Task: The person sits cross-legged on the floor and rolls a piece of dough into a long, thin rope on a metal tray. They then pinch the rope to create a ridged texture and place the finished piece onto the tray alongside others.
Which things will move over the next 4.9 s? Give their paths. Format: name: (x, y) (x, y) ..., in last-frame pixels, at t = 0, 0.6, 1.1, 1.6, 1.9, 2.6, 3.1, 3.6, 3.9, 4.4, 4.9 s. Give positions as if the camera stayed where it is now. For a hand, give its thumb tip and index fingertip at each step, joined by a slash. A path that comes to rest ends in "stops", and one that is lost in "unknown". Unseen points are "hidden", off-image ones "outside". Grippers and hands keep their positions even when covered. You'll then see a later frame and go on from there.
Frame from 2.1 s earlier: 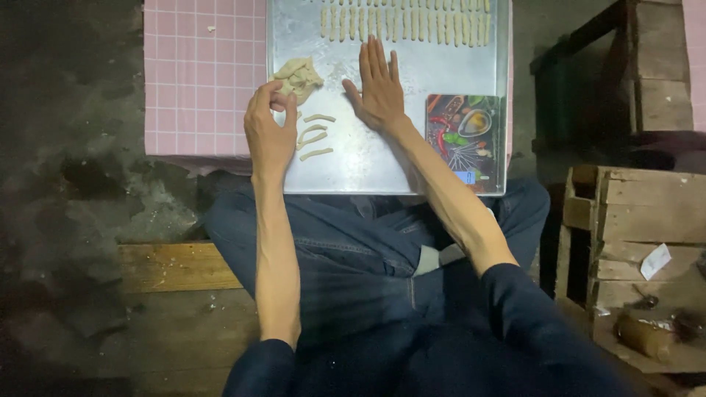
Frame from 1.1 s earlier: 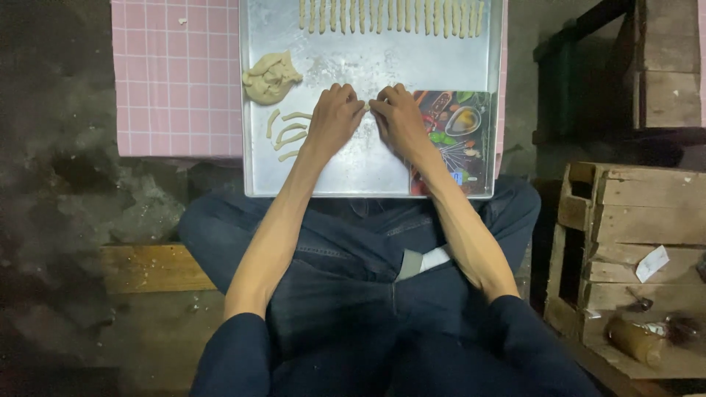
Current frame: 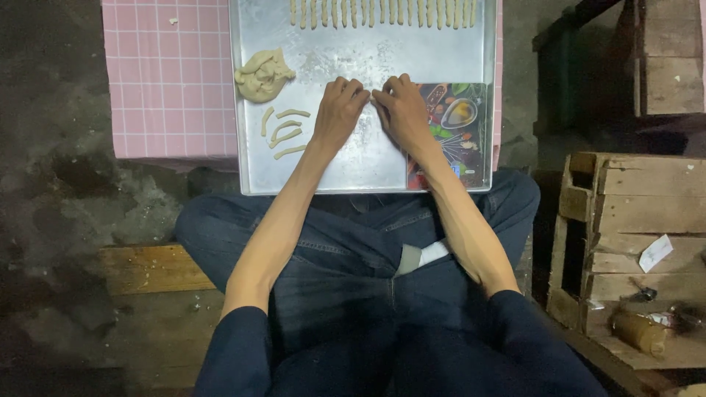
thin dough rope: (371, 95) hidden hidden (357, 119) (362, 120) (371, 121) (360, 119) (363, 124) (364, 126) (366, 100) (363, 130)
left hand: (368, 96)/(366, 97) (386, 109)/(373, 73) (391, 139)/(377, 104) (392, 146)/(380, 114) (390, 91)/(369, 58) (364, 124)/(361, 123) (359, 152)/(356, 120) (364, 132)/(355, 98) (360, 162)/(356, 130) (374, 104)/(361, 70) (371, 164)/(364, 134)
right hand: (372, 98)/(375, 99) (387, 92)/(385, 87) (395, 97)/(396, 94) (399, 93)/(400, 92) (402, 97)/(400, 94) (379, 125)/(380, 123) (354, 149)/(362, 120) (342, 135)/(359, 98) (358, 168)/(368, 137) (351, 104)/(371, 77) (356, 173)/(370, 143)

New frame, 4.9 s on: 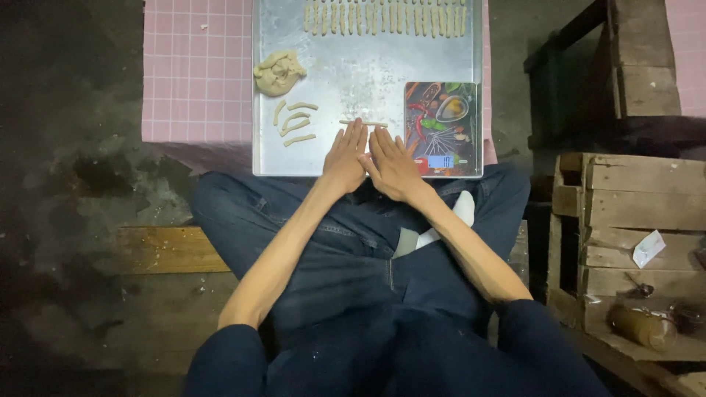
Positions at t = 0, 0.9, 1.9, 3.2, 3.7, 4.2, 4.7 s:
thin dough rope: (364, 122) (364, 116) (358, 118) (368, 118) (376, 108) (372, 106) (376, 124)
left hand: (371, 154)/(365, 128) (373, 147)/(365, 120) (360, 142)/(349, 113) (355, 117)/(353, 116) (357, 106)/(360, 99) (354, 99)/(350, 92) (371, 106)/(361, 87)
right hand: (357, 159)/(370, 136) (353, 150)/(370, 123) (347, 145)/(362, 119) (383, 121)/(382, 116) (395, 108)/(397, 102) (395, 101)/(394, 95) (383, 116)/(389, 95)

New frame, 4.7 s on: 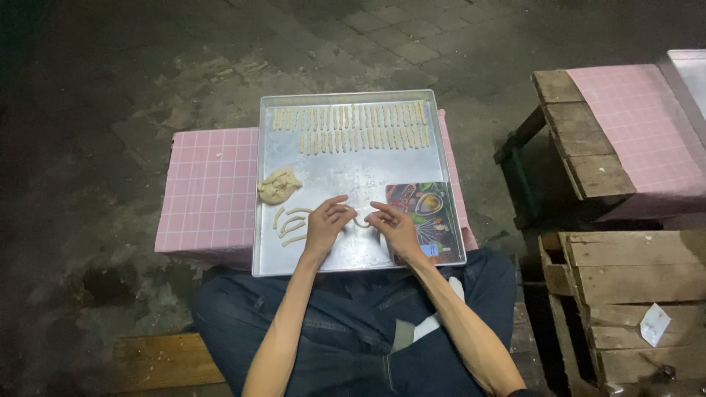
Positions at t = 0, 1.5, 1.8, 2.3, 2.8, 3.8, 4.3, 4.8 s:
thin dough rope: (362, 225) (369, 222) (370, 220) (365, 220) (366, 216) (375, 218) (408, 245) (422, 276)
left hand: (356, 211)/(347, 196) (368, 222)/(366, 215) (362, 217)/(361, 211) (368, 229)/(368, 217) (366, 219)/(367, 214) (368, 220)/(366, 218) (400, 246)/(402, 242) (412, 271)/(413, 266)
right hand: (367, 218)/(371, 200) (373, 215)/(371, 210) (377, 213)/(372, 211) (377, 212)/(373, 213) (374, 215)/(370, 214) (384, 217)/(386, 220) (417, 249)/(419, 245) (428, 283)/(430, 269)

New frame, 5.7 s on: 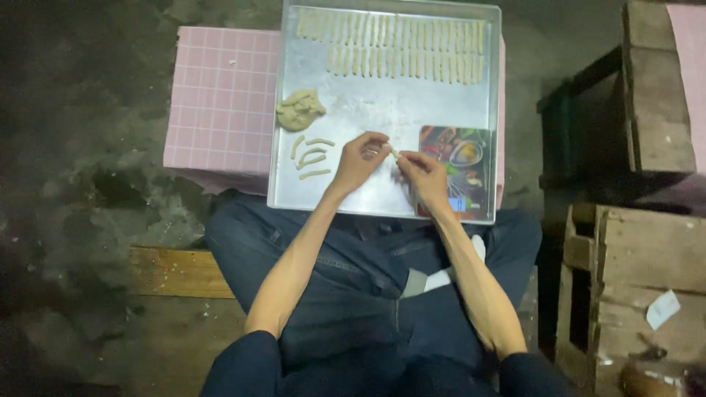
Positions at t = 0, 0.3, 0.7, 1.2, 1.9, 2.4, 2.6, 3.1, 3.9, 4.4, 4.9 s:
thin dough rope: (395, 154) (392, 152) (393, 154) (392, 153) (392, 156) (393, 156) (390, 157) (389, 163) (376, 161) (374, 148) (364, 118)
left hand: (390, 148)/(387, 136) (389, 148)/(388, 138) (387, 151)/(385, 139) (392, 152)/(387, 143) (388, 155)/(386, 146) (389, 158)/(388, 149) (390, 157)/(388, 150) (390, 161)/(387, 154) (374, 148)/(371, 143) (379, 147)/(365, 149) (364, 107)/(360, 107)
right hand: (399, 158)/(402, 152) (399, 156)/(401, 152) (399, 159)/(401, 153) (394, 157)/(398, 152) (394, 157)/(396, 155) (393, 159)/(397, 150) (394, 156)/(387, 156) (386, 164)/(389, 157) (389, 171)/(385, 162) (396, 166)/(394, 161) (401, 163)/(398, 160)

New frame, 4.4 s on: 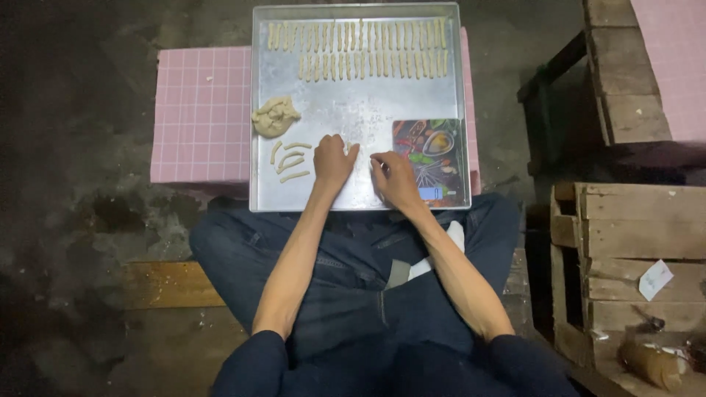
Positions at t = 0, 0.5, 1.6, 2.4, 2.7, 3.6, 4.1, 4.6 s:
thin dough rope: (350, 147) (336, 118) (295, 68) stops
short dough strip: (298, 144) (298, 144) (298, 144) (298, 144) (298, 144) (299, 146) (405, 154) (432, 163)
left hand: (356, 146)/(343, 149) (336, 108)/(332, 109) (289, 60)/(286, 63) (286, 79)/(287, 71) (288, 81)/(285, 71) (254, 131)/(254, 132) (266, 132)/(265, 133) (273, 136)/(273, 137)
right hand: (371, 161)/(370, 157) (375, 157)/(373, 155) (376, 158)/(374, 155) (381, 158)/(379, 154) (382, 159)/(381, 153) (301, 147)/(301, 144) (405, 158)/(405, 152) (459, 160)/(460, 157)

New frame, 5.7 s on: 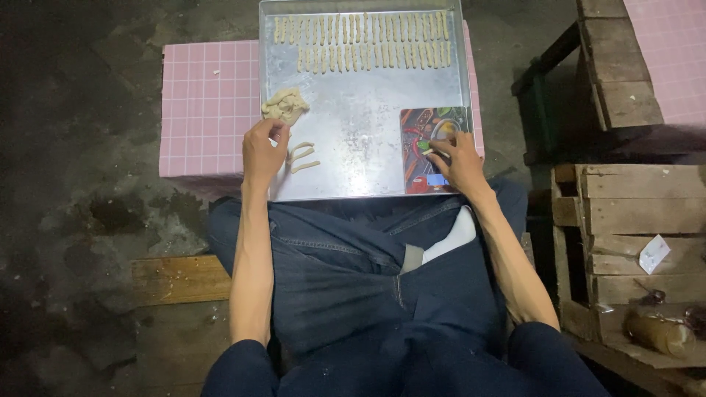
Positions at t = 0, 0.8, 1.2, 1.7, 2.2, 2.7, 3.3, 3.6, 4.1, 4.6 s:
short dough strip: (431, 151) (359, 150) (365, 111) (358, 151) (356, 149) (357, 159) hidden hidden hidden hidden
left hand: (287, 129)/(286, 129) (289, 127)/(287, 127) (288, 127)/(286, 128) (304, 136)/(301, 133) (372, 177)/(365, 156) (350, 161)/(349, 160) (383, 137)/(360, 115) (381, 109)/(357, 88) (389, 164)/(367, 141) (382, 114)/(357, 95)
right hand: (430, 157)/(432, 146) (338, 177)/(356, 156) (342, 107)/(373, 89) (335, 179)/(345, 157) (416, 156)/(417, 137) (363, 166)/(366, 165) (416, 149)/(416, 148) stops

